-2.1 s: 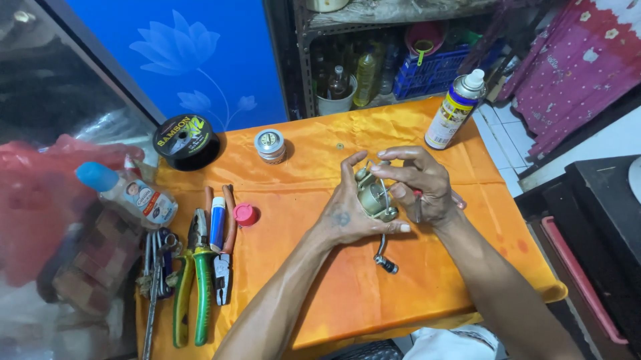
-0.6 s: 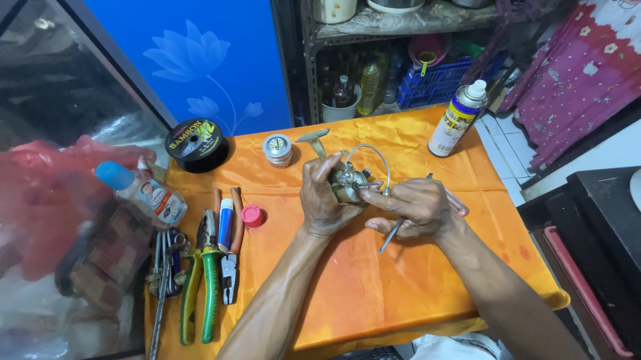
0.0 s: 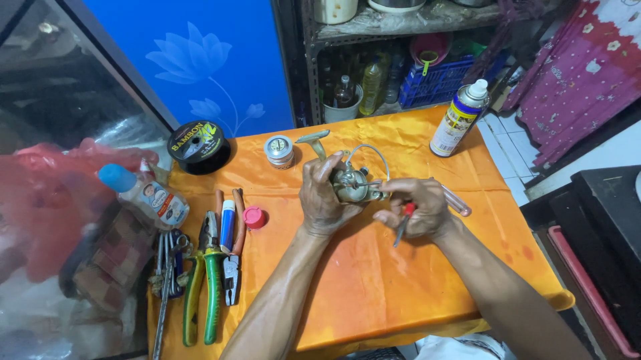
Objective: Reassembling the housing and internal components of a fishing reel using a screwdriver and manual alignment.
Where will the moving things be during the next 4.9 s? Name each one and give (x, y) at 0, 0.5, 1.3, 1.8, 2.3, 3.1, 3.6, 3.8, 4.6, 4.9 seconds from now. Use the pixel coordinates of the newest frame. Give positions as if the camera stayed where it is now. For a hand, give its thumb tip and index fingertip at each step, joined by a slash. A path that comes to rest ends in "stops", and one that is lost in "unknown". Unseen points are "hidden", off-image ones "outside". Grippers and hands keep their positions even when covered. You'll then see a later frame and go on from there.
silver spinning fishing reel: (350, 184) (349, 184) (347, 185) (359, 195) (349, 184) (358, 192) (358, 190) (362, 192) (325, 180) (337, 179)
screwdriver shaft with red collar: (409, 209) (414, 190) (402, 215) (424, 188) (400, 217) (410, 193) (410, 221) (414, 212) (412, 200) (386, 224)
left hand: (366, 180)/(340, 152) (366, 181)/(337, 152) (370, 175)/(324, 142) (377, 194)/(331, 149) (380, 195)/(302, 141) (379, 203)/(316, 144) (386, 204)/(311, 143) (386, 200)/(315, 143) (302, 167)/(337, 142) (325, 168)/(342, 146)
right hand: (375, 214)/(379, 186) (391, 174)/(383, 160) (372, 204)/(377, 201) (403, 175)/(395, 155) (369, 205)/(376, 203) (388, 184)/(382, 171) (372, 216)/(377, 194) (381, 216)/(396, 174) (378, 198)/(382, 172) (361, 217)/(351, 199)

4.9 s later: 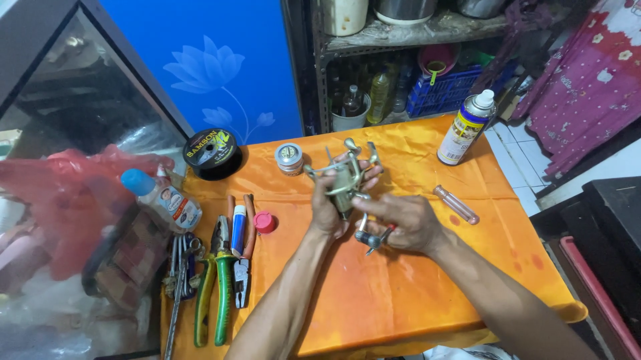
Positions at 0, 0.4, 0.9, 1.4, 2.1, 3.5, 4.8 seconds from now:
silver spinning fishing reel: (343, 184) (342, 188) (350, 190) (375, 187) (431, 154) (383, 189) (393, 169)
screwdriver shaft with red collar: (391, 228) (406, 216) (416, 200) (432, 191) (457, 207) (392, 256) (452, 202)
left hand: (331, 174)/(348, 152) (341, 172)/(362, 147) (334, 168)/(363, 165) (363, 168)/(370, 162) (388, 190)/(383, 197) (385, 191)/(380, 175) (388, 202)/(384, 180)
right hand: (367, 221)/(357, 203) (371, 206)/(367, 183) (411, 171)/(390, 182) (431, 169)/(418, 194) (448, 187)/(425, 206) (371, 250)/(363, 239) (453, 182)/(421, 203)

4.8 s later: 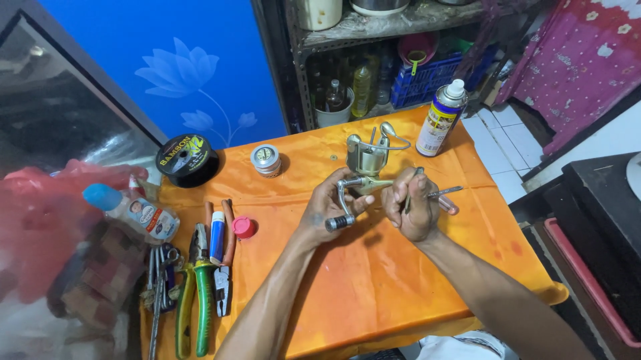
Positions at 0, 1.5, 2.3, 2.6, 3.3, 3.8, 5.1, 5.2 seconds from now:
silver spinning fishing reel: (370, 166) (367, 172) (362, 168) (347, 182) (344, 188) (341, 191) stops
screwdriver shaft with red collar: (429, 196) hidden hidden (369, 252) (370, 258) (372, 262) (372, 227) (366, 228)
left hand: (367, 199)/(362, 177) (369, 206)/(315, 150) (332, 215)/(308, 140) (304, 182)/(270, 139) (281, 173)/(289, 138) (294, 169)/(277, 133) (312, 170)/(330, 168) (318, 171)/(334, 170)
right hand: (428, 177)/(399, 199) (392, 214)/(376, 233) (368, 214)/(365, 230) (348, 241)/(350, 246) (351, 252)/(352, 253) (353, 262)/(349, 256) (339, 246)/(328, 202) (331, 245)/(323, 198)

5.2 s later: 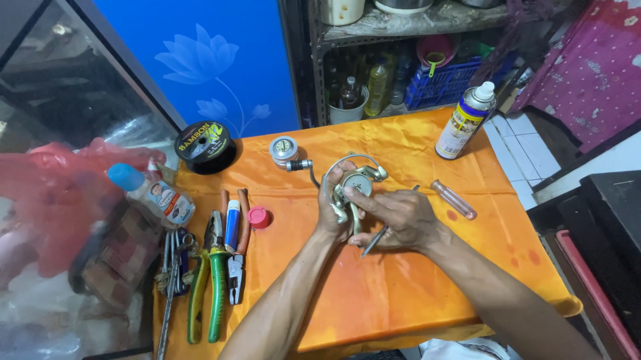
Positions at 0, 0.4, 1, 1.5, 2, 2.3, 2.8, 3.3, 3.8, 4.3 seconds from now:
silver spinning fishing reel: (356, 190) (350, 186) (353, 184) (356, 187) (347, 185) (339, 185) (334, 180) (338, 178) stops
screwdriver shaft with red collar: (389, 224) (387, 215) (382, 212) (380, 214) (396, 203) (425, 172) (410, 206) stops
lubricant spray can: (464, 123) (464, 123) (464, 123) (464, 123) (464, 123) (464, 123) (464, 123) (458, 122) (387, 226) (370, 223)
left hand: (337, 165)/(353, 165) (333, 169)/(346, 166) (329, 169)/(340, 168) (328, 172)/(335, 169) (328, 170)/(343, 169) (318, 169)/(339, 172) (314, 158)/(338, 170) (316, 160)/(344, 168) (315, 159)/(335, 171) (321, 162)/(347, 161)
right hand: (349, 240)/(344, 192) (360, 207)/(356, 186) (364, 202)/(355, 187) (362, 202)/(354, 187) (357, 198)/(372, 176) (398, 170)/(414, 164) (419, 142)/(439, 132) (446, 114)/(484, 75) (359, 212)/(366, 164) (343, 214)/(344, 167)

